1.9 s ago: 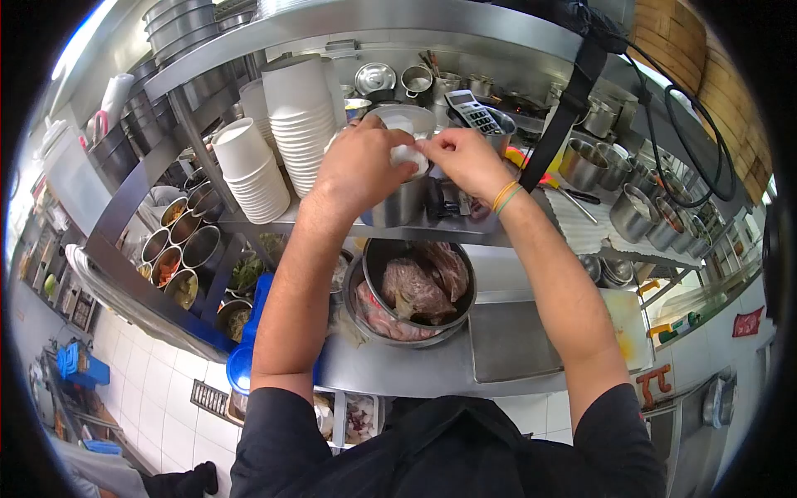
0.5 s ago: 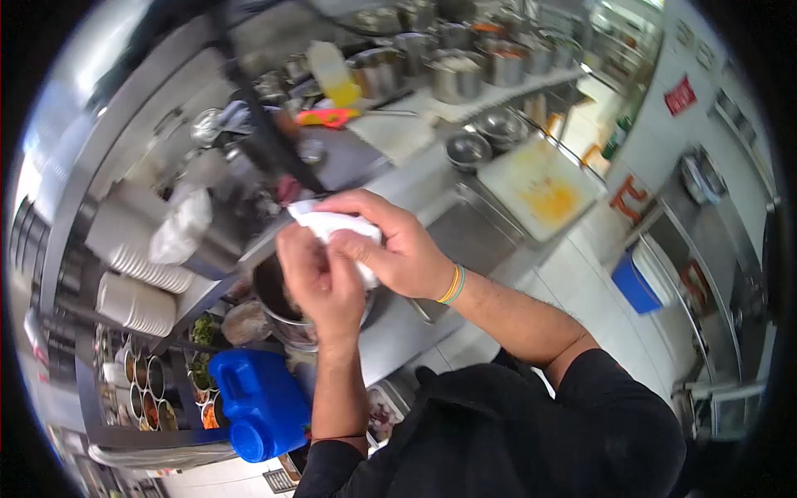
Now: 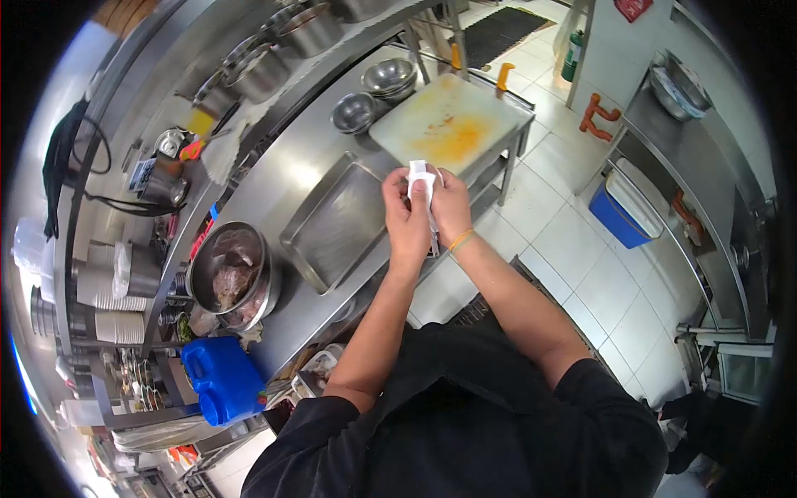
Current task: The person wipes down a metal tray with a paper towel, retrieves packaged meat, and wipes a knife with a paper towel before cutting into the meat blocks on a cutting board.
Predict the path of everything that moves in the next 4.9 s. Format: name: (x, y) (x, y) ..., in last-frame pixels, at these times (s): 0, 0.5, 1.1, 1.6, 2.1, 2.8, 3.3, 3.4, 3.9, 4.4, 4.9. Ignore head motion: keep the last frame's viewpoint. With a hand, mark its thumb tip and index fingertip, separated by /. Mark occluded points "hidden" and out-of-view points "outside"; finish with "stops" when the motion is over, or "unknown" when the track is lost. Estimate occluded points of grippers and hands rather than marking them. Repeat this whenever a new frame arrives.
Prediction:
white paper towel: (421, 189) (474, 183) (452, 185) (456, 182) (468, 187) (439, 201) (340, 169) (344, 174) (319, 197) (392, 156) (652, 192)
rectangular metal tray: (336, 223) (336, 223) (336, 223) (336, 223) (336, 223) (336, 223) (348, 230) (349, 229) (353, 223) (472, 162) (631, 117)
left hand: (418, 183)/(412, 178) (448, 173)/(444, 163) (446, 170)/(442, 165) (451, 167)/(448, 166) (456, 171)/(452, 168) (412, 222)/(409, 201) (308, 270)/(305, 277) (306, 270)/(304, 271) (316, 265)/(308, 254) (407, 194)/(405, 187) (610, 126)/(598, 121)
right hand: (427, 170)/(418, 177) (502, 164)/(488, 161) (461, 159)/(456, 162) (467, 160)/(466, 162) (489, 165)/(483, 166) (443, 196)/(440, 188) (341, 187)/(334, 167) (351, 190)/(344, 170) (321, 204)/(320, 198) (413, 176)/(404, 168) (661, 210)/(658, 207)

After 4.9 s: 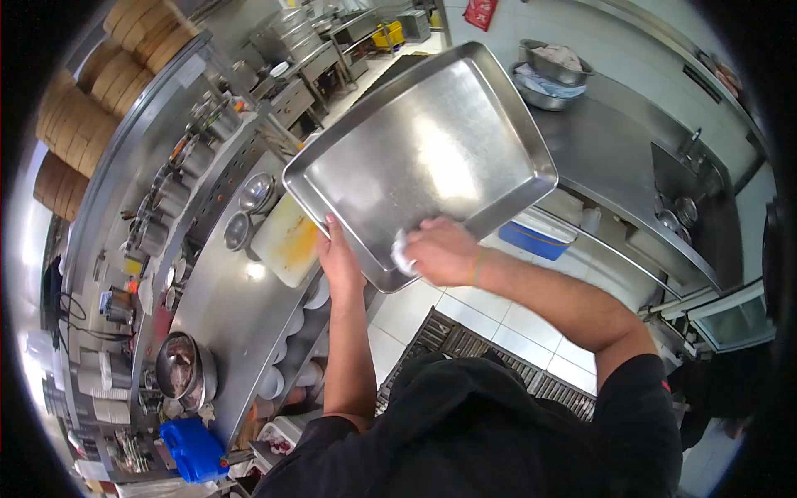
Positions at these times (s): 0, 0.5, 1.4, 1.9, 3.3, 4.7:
white paper towel: (403, 251) (498, 100) (376, 176) (364, 139) (390, 286) (426, 200)
rectangular metal tray: (421, 162) (428, 149) (434, 90) (445, 85) (456, 174) (498, 243)
left hand: (328, 217)/(335, 210) (343, 178)/(342, 167) (331, 128)/(341, 120) (327, 134)/(345, 122) (345, 167)/(352, 168) (416, 238)/(422, 230)
right hand: (422, 265)/(421, 262) (502, 125)/(502, 106) (390, 202)/(380, 185) (382, 168)/(367, 147) (388, 274)/(393, 273) (428, 204)/(434, 196)

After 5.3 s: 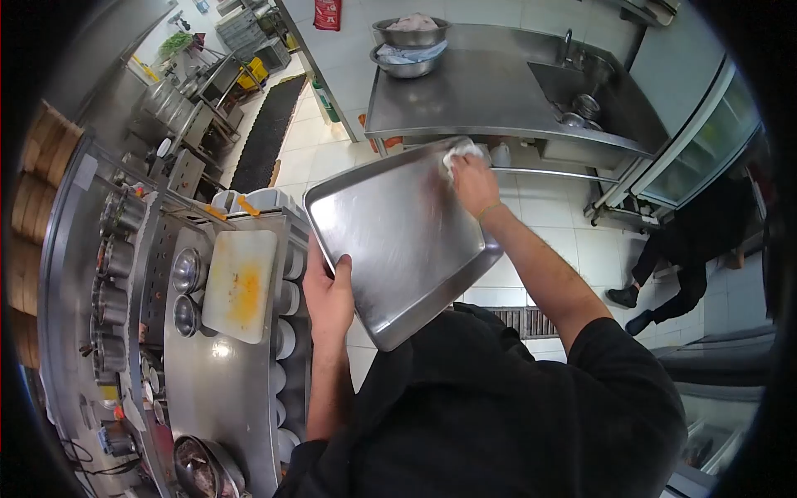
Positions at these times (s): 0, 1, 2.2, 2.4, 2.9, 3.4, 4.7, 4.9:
white paper towel: (458, 157) (456, 246) (335, 222) (336, 235) (386, 324) (482, 233) (370, 294) (446, 236)
rectangular metal tray: (401, 239) (397, 229) (420, 241) (418, 235) (404, 232) (391, 226) (394, 235) (389, 238)
left hand: (345, 261)/(320, 225) (352, 278)/(323, 240) (355, 266)/(347, 246) (342, 265)/(342, 249) (347, 262)/(336, 247) (346, 276)/(335, 248) (353, 302)/(340, 274) (352, 303)/(334, 272)
right hand: (460, 172)/(455, 163) (452, 264)/(449, 256) (338, 231)/(338, 217) (337, 244)/(338, 237) (392, 320)/(386, 316) (487, 230)/(487, 230) (379, 307)/(373, 300) (452, 241)/(448, 235)

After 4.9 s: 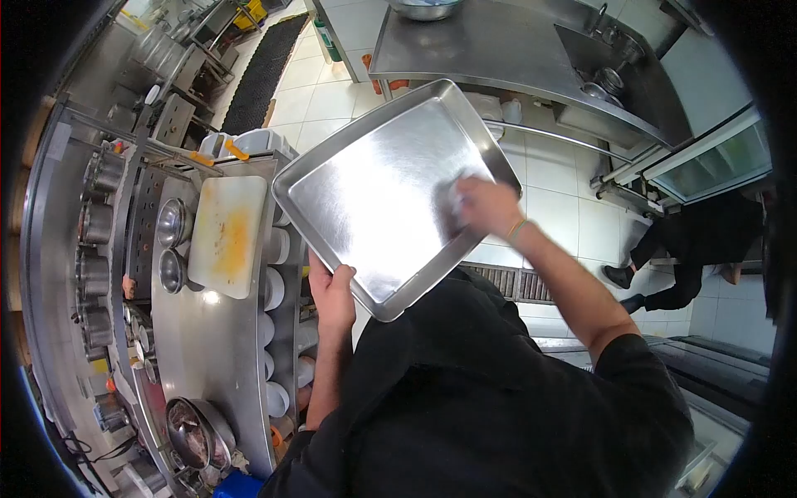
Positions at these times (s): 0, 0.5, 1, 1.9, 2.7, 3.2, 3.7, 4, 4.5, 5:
white paper towel: (458, 198) (456, 173) (394, 269) (501, 156) (462, 161) (464, 144) (342, 126) (341, 170) (374, 198) (453, 95)
rectangular metal tray: (395, 197) (408, 205) (403, 204) (360, 189) (386, 150) (396, 186) (382, 206) (349, 197) (326, 169) (306, 117)
left hand: (349, 270)/(330, 232) (357, 269)/(340, 225) (349, 247)/(328, 222) (290, 277)/(279, 246) (422, 177)/(421, 174) (364, 165)/(378, 170) (335, 154)/(363, 158) (328, 150)/(336, 151) (256, 169)/(275, 154) (193, 208)/(213, 170)
right hand: (465, 204)/(461, 196) (461, 178)/(461, 167) (407, 287)/(399, 278) (510, 142)/(494, 147) (454, 186)/(456, 165) (443, 159)/(457, 139) (368, 153)/(353, 144) (361, 201)/(351, 192) (388, 231)/(377, 218) (442, 129)/(446, 105)

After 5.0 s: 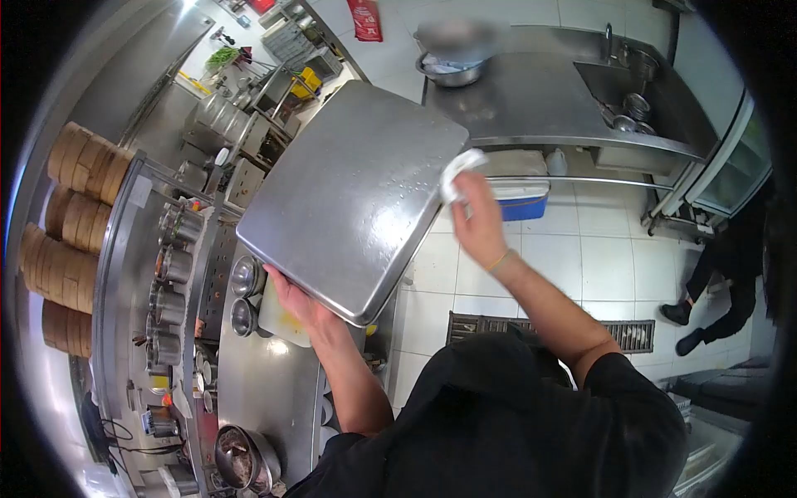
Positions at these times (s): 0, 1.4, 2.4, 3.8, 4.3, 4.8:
white paper towel: (461, 172) (378, 162) (301, 242) (451, 152) (439, 160) (349, 221)
rectangular metal tray: (352, 199) (387, 249) (374, 195) (335, 189) (339, 191) (359, 185)
left hand: (268, 266)/(284, 239) (314, 261)/(330, 256) (276, 243)/(298, 214) (225, 230)/(251, 192) (242, 221)/(263, 193) (262, 220)/(284, 191)
right hand: (457, 201)/(455, 182) (396, 175)/(384, 162) (336, 265)/(314, 256) (453, 167)/(448, 153) (448, 183)/(440, 169) (366, 261)/(351, 243)

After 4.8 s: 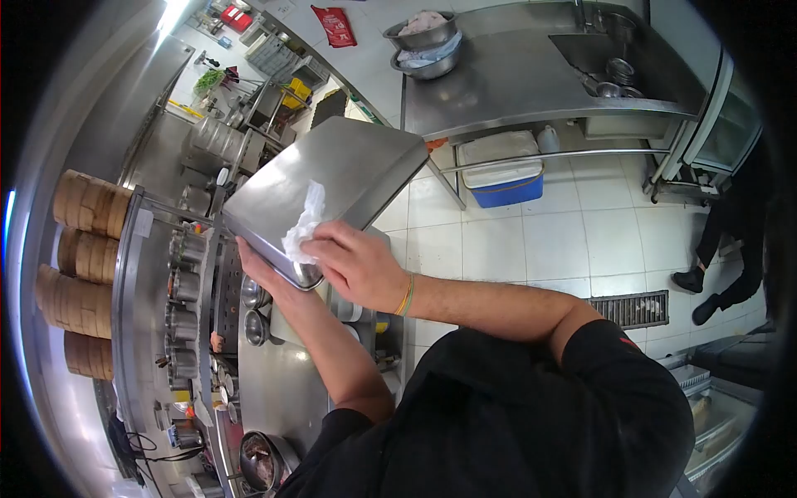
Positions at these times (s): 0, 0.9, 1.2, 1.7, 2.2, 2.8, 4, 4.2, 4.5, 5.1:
white paper towel: (304, 229) (340, 216) (332, 222) (278, 106) (379, 146) (318, 246) (356, 242) (371, 209) (342, 199) (330, 232)
rectangular metal tray: (324, 193) (321, 173) (325, 169) (365, 191) (331, 163) (350, 177) (285, 265) (261, 271) (255, 275) (279, 271)
left hand: (241, 237)/(259, 208) (239, 226)/(252, 198) (245, 207)/(260, 190) (275, 193)/(293, 174) (236, 218)/(257, 181) (268, 225)/(286, 199) (244, 288)/(253, 282) (219, 304)/(228, 295) (214, 305)/(221, 302) (223, 280)/(235, 295)
right hand: (325, 262)/(305, 249) (356, 249)/(341, 237) (366, 262)/(347, 249) (314, 132)/(295, 113) (403, 215)/(385, 160) (372, 321)/(332, 260) (370, 236)/(359, 239) (369, 205)/(368, 203) (338, 198)/(340, 198) (325, 232)/(329, 233)

